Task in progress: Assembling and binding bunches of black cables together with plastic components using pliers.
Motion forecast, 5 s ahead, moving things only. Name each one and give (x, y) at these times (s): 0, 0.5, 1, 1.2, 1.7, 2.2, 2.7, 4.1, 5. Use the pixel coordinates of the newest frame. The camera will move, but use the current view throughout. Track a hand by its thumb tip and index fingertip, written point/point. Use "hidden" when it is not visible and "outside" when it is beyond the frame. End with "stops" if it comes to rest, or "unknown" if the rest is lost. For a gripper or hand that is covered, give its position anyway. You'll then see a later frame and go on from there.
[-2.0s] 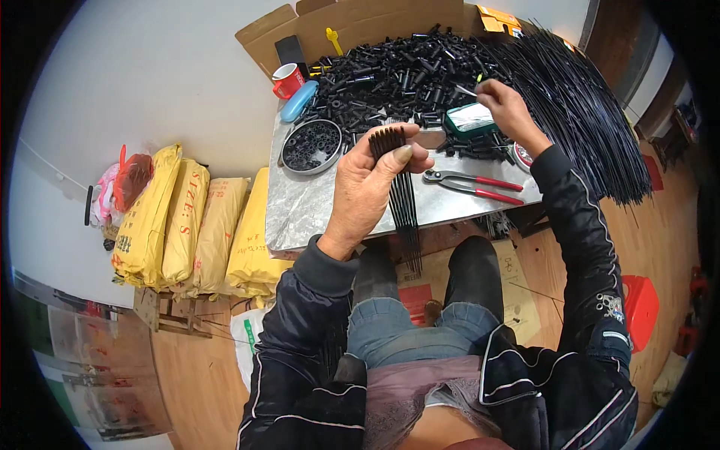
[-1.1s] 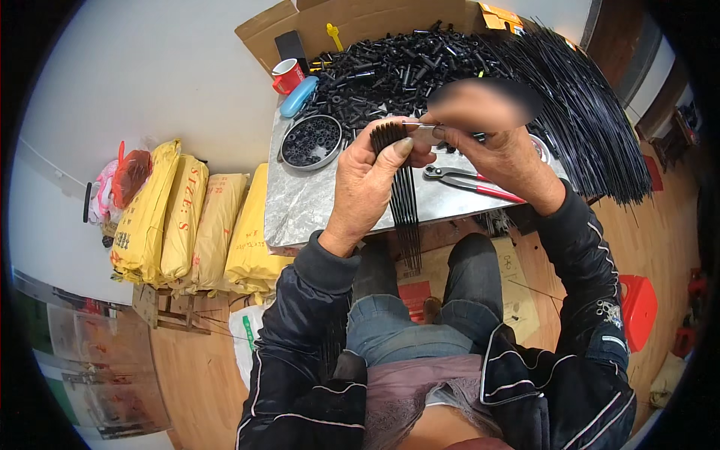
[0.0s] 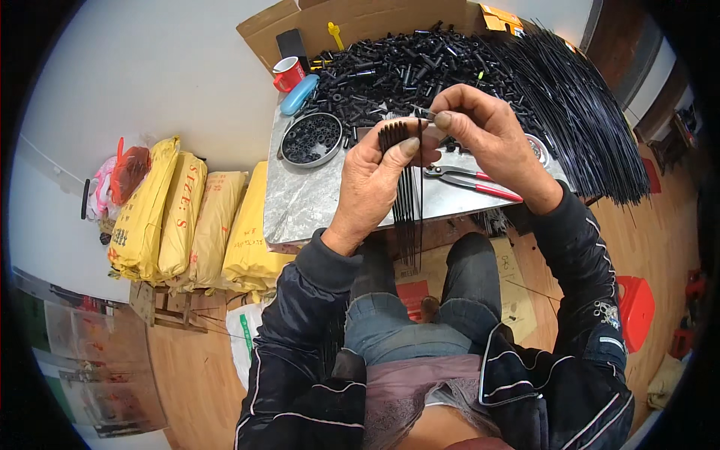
bundle of thin black ribs: (405, 193) (402, 192) (403, 192) (406, 194) (405, 194) (406, 194) (406, 195) (409, 199) (421, 201)
thin silver wire: (425, 111) (421, 113) (420, 122) (423, 120) (422, 122) (422, 120) (414, 120) hidden (459, 116)
left hand: (415, 142)/(424, 126) (408, 137)/(417, 123) (411, 139)/(420, 124) (413, 141)/(423, 124) (415, 141)/(426, 126) (423, 150)/(433, 129) (420, 155)/(435, 136) (427, 160)/(440, 156) (427, 223)/(412, 165)
right hand: (438, 118)/(432, 121) (436, 119)/(432, 120) (435, 120)/(431, 122) (437, 120)/(431, 122) (435, 119)/(429, 123) (431, 119)/(433, 122) (418, 110)/(421, 113) (400, 118)/(399, 111) (438, 116)/(436, 114)

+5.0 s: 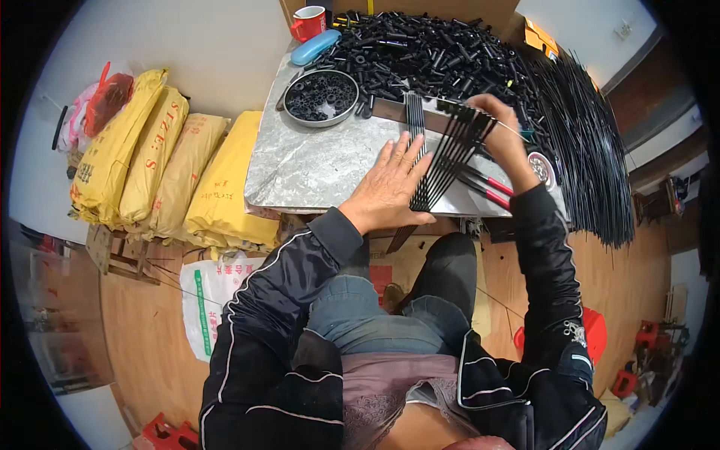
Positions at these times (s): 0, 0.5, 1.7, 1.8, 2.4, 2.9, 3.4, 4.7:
bundle of thin black ribs: (428, 191) (422, 201) (421, 200) (421, 200) (422, 201) (424, 201) (421, 209) (421, 213)
thin silver wire: (491, 117) (529, 181) (499, 238) (499, 239) (485, 225) (475, 234) (458, 242) (470, 257)
thin silver wire: hidden (438, 112) (429, 107) (429, 107) (420, 107) (425, 114) stops
thin silver wire: hidden hidden hidden hidden hidden hidden (500, 119) (444, 116)
left hand: (428, 215)/(428, 152) (428, 230)/(434, 166) (419, 236)/(435, 168) (419, 237)/(434, 169) (425, 234)/(433, 169) (426, 239)/(436, 176) (417, 246)/(436, 177) (408, 221)/(433, 179)
right hand: (467, 110)/(465, 107) (451, 113)/(447, 108) (445, 108)/(443, 104) (443, 108)/(441, 104) (442, 100)/(439, 91) (483, 98)/(483, 93) (512, 114)/(511, 111) (469, 118)/(465, 116)

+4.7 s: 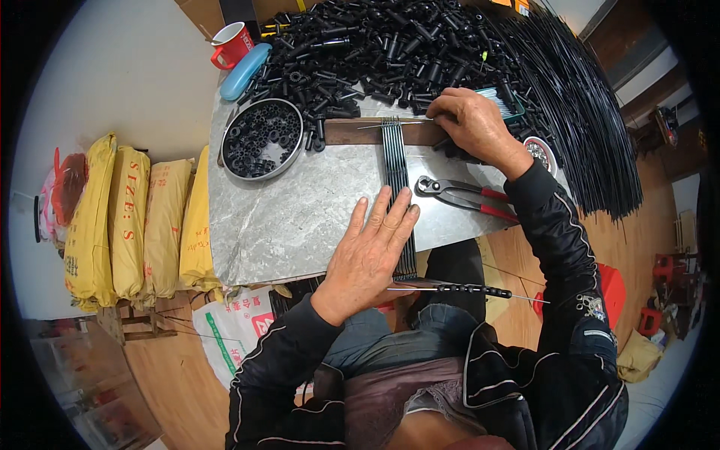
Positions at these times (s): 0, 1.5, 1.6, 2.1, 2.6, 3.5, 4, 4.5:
bundle of thin black ribs: (407, 250) (406, 251) (407, 252) (408, 250) (407, 252) (295, 298) (415, 318) (444, 223)
thin silver wire: (412, 119) (402, 121) (403, 121) (399, 118) (383, 120) hidden hidden hidden
left hand: (395, 259)/(413, 208) (398, 258)/(414, 208) (398, 258)/(414, 208) (393, 255)/(415, 207) (409, 266)/(414, 206) (117, 202)/(178, 115) (415, 332)/(407, 330) (449, 265)/(445, 272)
right hand: (443, 116)/(438, 113) (443, 115)/(437, 113) (442, 115)/(436, 113) (432, 110)/(427, 108) (410, 111)/(402, 103) (379, 327)/(366, 316) (440, 321)/(432, 312) (424, 352)/(419, 329)

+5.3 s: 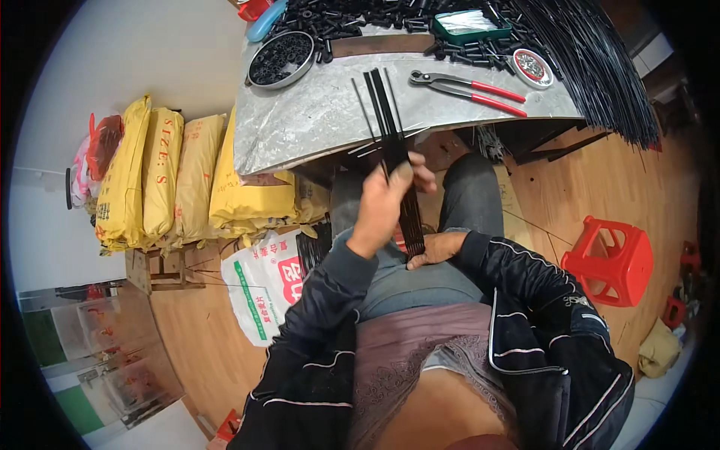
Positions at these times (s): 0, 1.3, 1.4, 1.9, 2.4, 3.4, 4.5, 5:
bundle of thin black ribs: (403, 191) (445, 231) (439, 226) (441, 219) (442, 196) (449, 192) (430, 225) (433, 234)
thin silver wire: (388, 144) (434, 152) (427, 150) (452, 157) (454, 148) (461, 146) (438, 150) (440, 155)
thin silver wire: (385, 138) (436, 144) (427, 145) (446, 149) (450, 138) (459, 139) (432, 141) (436, 146)
black plastic runner tube: hidden hidden hidden hidden hidden hidden (367, 134) (381, 134)
left hand: (413, 166)/(424, 170) (440, 162)/(447, 149) (435, 162)/(442, 151) (441, 177)/(446, 157) (381, 3)/(380, 2) (370, 23)/(371, 13) (384, 137)/(390, 138) (401, 137)/(407, 134)
right hand: (410, 268)/(409, 257) (469, 147)/(473, 153) (466, 148)/(468, 154) (433, 196)/(418, 193) (433, 169)/(417, 171) (442, 165)/(425, 167) (423, 174)/(405, 176) (428, 179)/(407, 173)

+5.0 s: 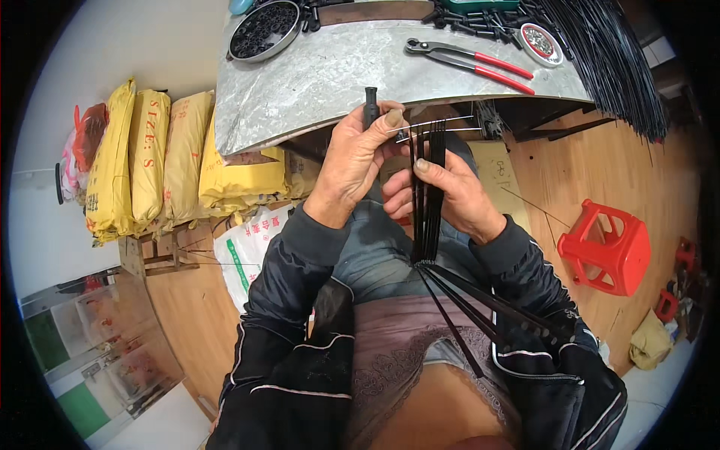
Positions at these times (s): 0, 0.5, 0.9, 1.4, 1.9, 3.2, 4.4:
thin silver wire: (436, 132) (437, 132) (437, 132) (435, 132) (438, 130) (429, 127) (414, 130)
thin silver wire: (433, 121) (432, 122) (431, 121) (431, 121) (430, 120) (419, 120) (404, 131)
black plastic runner tube: (371, 108) (372, 105) (366, 105) (371, 105) (363, 104) (366, 130) (371, 136)
black plastic notched cap: (401, 135) (403, 134) (401, 132) (403, 133) (402, 131) (400, 118) (403, 122)
left hand: (393, 111)/(400, 107) (395, 108)/(402, 103) (396, 107)/(398, 98) (404, 109)/(398, 100) (402, 105)/(397, 103) (404, 139)/(404, 125) (405, 140)/(409, 130)
right hand: (423, 159)/(400, 151) (424, 160)/(405, 151) (424, 159)/(406, 153) (424, 159)/(408, 155) (419, 161)/(406, 153) (406, 172)/(398, 172) (404, 174)/(396, 182)

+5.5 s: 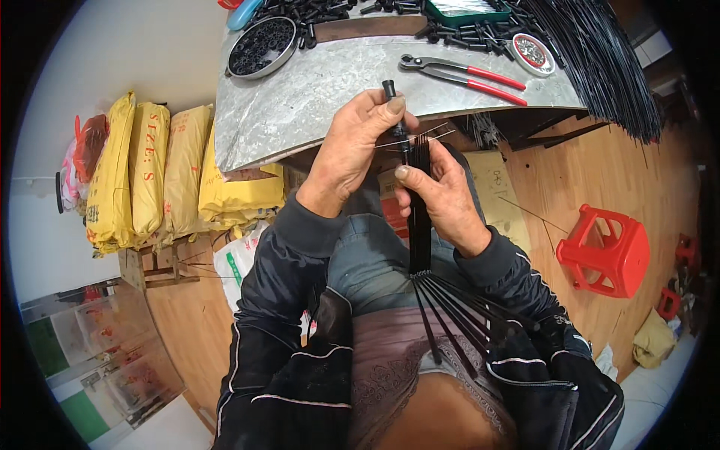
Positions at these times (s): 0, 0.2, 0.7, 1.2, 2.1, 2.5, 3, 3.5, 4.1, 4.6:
thin silver wire: (412, 137) (409, 139) (409, 138) (406, 138) (407, 135) (404, 138) (404, 137) (406, 140) (401, 150) hidden
left hand: (397, 99)/(406, 102) (394, 99)/(401, 99) (400, 104)/(408, 100) (394, 102)/(403, 91) (386, 101)/(399, 95) (384, 104)/(399, 98) (378, 102)/(394, 101) (401, 155)/(394, 133) (405, 160)/(409, 132) (400, 159)/(405, 131)
right hand: (398, 171)/(400, 156) (398, 168)/(398, 156) (398, 168)/(399, 162) (398, 168)/(399, 163) (398, 165)/(398, 162) (397, 166)/(398, 163) (398, 166)/(395, 161) (400, 171)/(404, 167) (409, 172)/(405, 178) (411, 170)/(403, 181)

